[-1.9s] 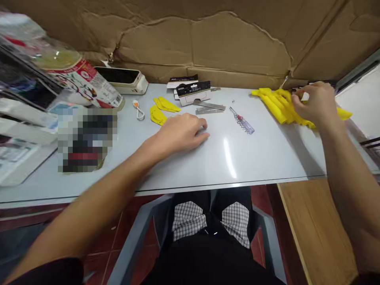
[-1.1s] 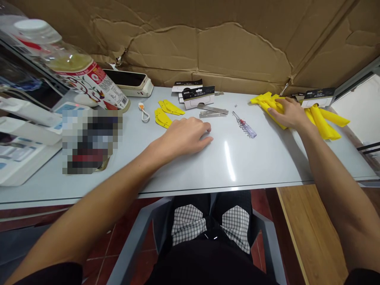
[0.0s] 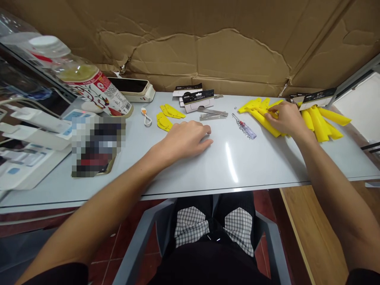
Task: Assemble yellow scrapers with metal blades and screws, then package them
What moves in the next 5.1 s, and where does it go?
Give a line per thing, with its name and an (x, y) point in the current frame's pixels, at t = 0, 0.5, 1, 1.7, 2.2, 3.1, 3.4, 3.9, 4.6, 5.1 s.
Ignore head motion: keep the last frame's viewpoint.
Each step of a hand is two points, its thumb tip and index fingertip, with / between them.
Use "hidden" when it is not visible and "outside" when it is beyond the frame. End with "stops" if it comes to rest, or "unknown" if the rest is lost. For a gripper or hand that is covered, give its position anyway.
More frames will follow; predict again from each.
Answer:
yellow scraper handle: (277, 113) (266, 104) (230, 128) (224, 150) (222, 150) (222, 150) (223, 151) (226, 146) (213, 148) (217, 149)
left hand: (209, 140)/(208, 137) (210, 136)/(209, 134) (204, 108)/(202, 91) (213, 120)/(213, 125) (180, 104)/(196, 102) (208, 115)/(213, 117) (213, 135)/(209, 128) (216, 123)/(211, 121) (211, 123)/(212, 121) (212, 122)/(213, 119)
right hand: (265, 113)/(267, 112) (273, 104)/(273, 103) (222, 120)/(219, 120) (216, 141)/(224, 137) (252, 101)/(242, 106) (260, 91)/(245, 104) (241, 118)/(239, 119) (225, 110)/(226, 108) (227, 112)/(227, 114) (227, 122)/(230, 122)

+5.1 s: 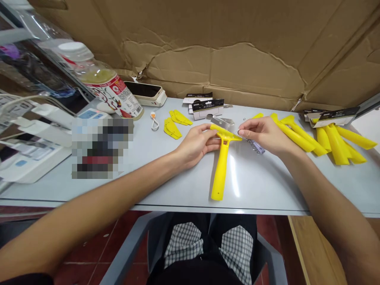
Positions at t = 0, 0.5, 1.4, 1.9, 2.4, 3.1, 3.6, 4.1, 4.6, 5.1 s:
yellow scraper handle: (221, 163) (222, 162) (221, 165) (221, 166) (220, 168) (219, 167) (216, 169) (220, 168) (220, 168) (224, 168)
metal scraper blade: (226, 127) (225, 131) (223, 130) (223, 131) (224, 132) (225, 132) (222, 134) (226, 133) stops

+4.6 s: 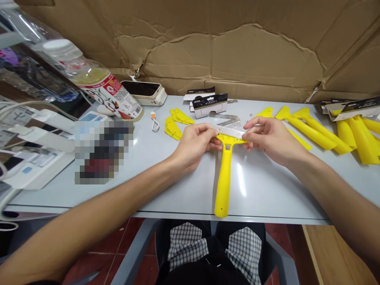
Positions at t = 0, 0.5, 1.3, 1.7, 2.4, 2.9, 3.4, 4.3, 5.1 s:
yellow scraper handle: (224, 173) (229, 173) (231, 170) (233, 169) (232, 172) (232, 174) (235, 175) (231, 174) (239, 170)
yellow blade cover plate: hidden hidden (184, 119) (190, 123) (216, 123) (229, 135) (232, 137) (229, 137) (233, 135)
left hand: (220, 131)/(222, 134) (219, 132)/(221, 131) (180, 121)/(186, 118) (184, 120)/(186, 123) (217, 124)/(216, 115) (225, 131)/(222, 133) (227, 135)/(220, 128) (226, 133)/(218, 125) (223, 131)/(222, 134)
right hand: (238, 137)/(246, 129) (243, 138)/(246, 126) (243, 137)/(249, 124) (246, 136)/(250, 123) (243, 137)/(249, 124) (245, 139)/(248, 123) (242, 138)/(248, 125) (238, 137)/(245, 125) (241, 132)/(247, 122)

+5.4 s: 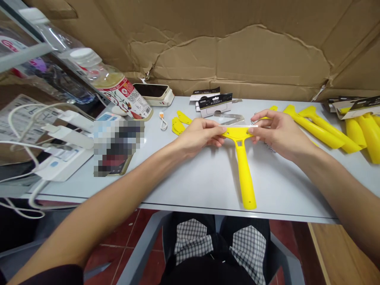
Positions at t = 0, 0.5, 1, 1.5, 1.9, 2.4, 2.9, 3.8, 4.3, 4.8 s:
metal scraper blade: (239, 126) (239, 126) (240, 127) (241, 126) (241, 125) (240, 125) (241, 127) (241, 127) (242, 130) (243, 134)
yellow blade cover plate: (237, 133) (238, 134) (239, 134) (239, 133) (239, 134) (239, 132) (240, 134) (240, 134) (242, 137) (243, 141)
left hand: (228, 129)/(228, 133) (228, 132)/(228, 136) (230, 132)/(229, 137) (229, 130)/(231, 136) (229, 131)/(229, 137) (229, 130)/(227, 136) (227, 130)/(228, 138) (226, 130)/(226, 138) (228, 132)/(228, 141) (231, 137)/(229, 144)
right hand: (244, 132)/(253, 121) (243, 133)/(254, 120) (243, 133)/(255, 121) (246, 131)/(255, 119) (244, 133)/(254, 122) (287, 115)/(281, 117) (278, 128)/(269, 127) (265, 129)/(262, 133) (264, 131)/(263, 133) unknown

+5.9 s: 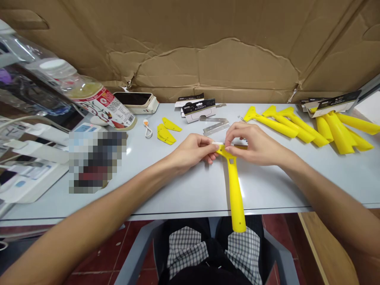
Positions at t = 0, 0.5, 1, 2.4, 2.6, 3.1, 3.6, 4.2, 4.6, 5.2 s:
yellow scraper handle: (235, 187) (237, 189) (237, 187) (236, 184) (234, 177) (220, 167) (211, 160) (206, 156) (202, 163) (209, 153)
metal scraper blade: (221, 143) (220, 144) (219, 143) (217, 140) (222, 136) (221, 129) (224, 125) (225, 127) (229, 128) (235, 132)
yellow blade cover plate: (228, 152) (228, 154) (228, 152) (226, 148) (227, 143) (222, 136) (223, 134) (222, 134) (226, 134) hidden
small screw: (223, 147) (222, 149) (219, 149) (218, 145) (218, 143) (213, 133) (216, 128) hidden hidden hidden
left hand: (221, 147)/(220, 154) (223, 148)/(220, 156) (221, 146)/(219, 154) (219, 144)/(218, 152) (217, 139)/(216, 148) (213, 132)/(209, 128) (223, 153)/(220, 130) (219, 151)/(223, 134) (228, 152)/(231, 141) (217, 150)/(227, 132)
right hand: (228, 147)/(228, 150) (225, 151)/(225, 153) (235, 147)/(220, 153) (234, 142)/(220, 144) (233, 139)/(226, 131) (226, 136)/(229, 126) (226, 134)/(232, 124) (222, 135)/(230, 127) (238, 107)/(234, 117) (228, 122)/(232, 132)

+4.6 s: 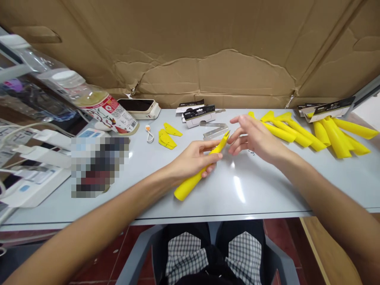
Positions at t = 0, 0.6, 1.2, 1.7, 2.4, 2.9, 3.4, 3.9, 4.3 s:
yellow scraper handle: (202, 168) (208, 157) (209, 158) (210, 157) (209, 158) (207, 157) (198, 159) (200, 161) (201, 164)
metal scraper blade: (228, 133) (233, 137) (233, 140) (232, 140) (232, 141) (231, 138) (222, 125) (224, 127) (225, 129)
left hand: (227, 157)/(230, 146) (216, 155)/(226, 137) (213, 157)/(223, 136) (213, 157)/(225, 139) (215, 158)/(224, 139) (216, 155)/(224, 137) (221, 149)/(222, 138) (221, 153)/(217, 147) (222, 153)/(215, 150)
right hand: (235, 114)/(232, 123) (227, 128)/(230, 137) (220, 142)/(223, 143) (221, 141)/(221, 142) (220, 141)/(220, 142) (221, 134)/(221, 143) (248, 127)/(247, 131) (246, 133)/(237, 134) (246, 133)/(242, 137)

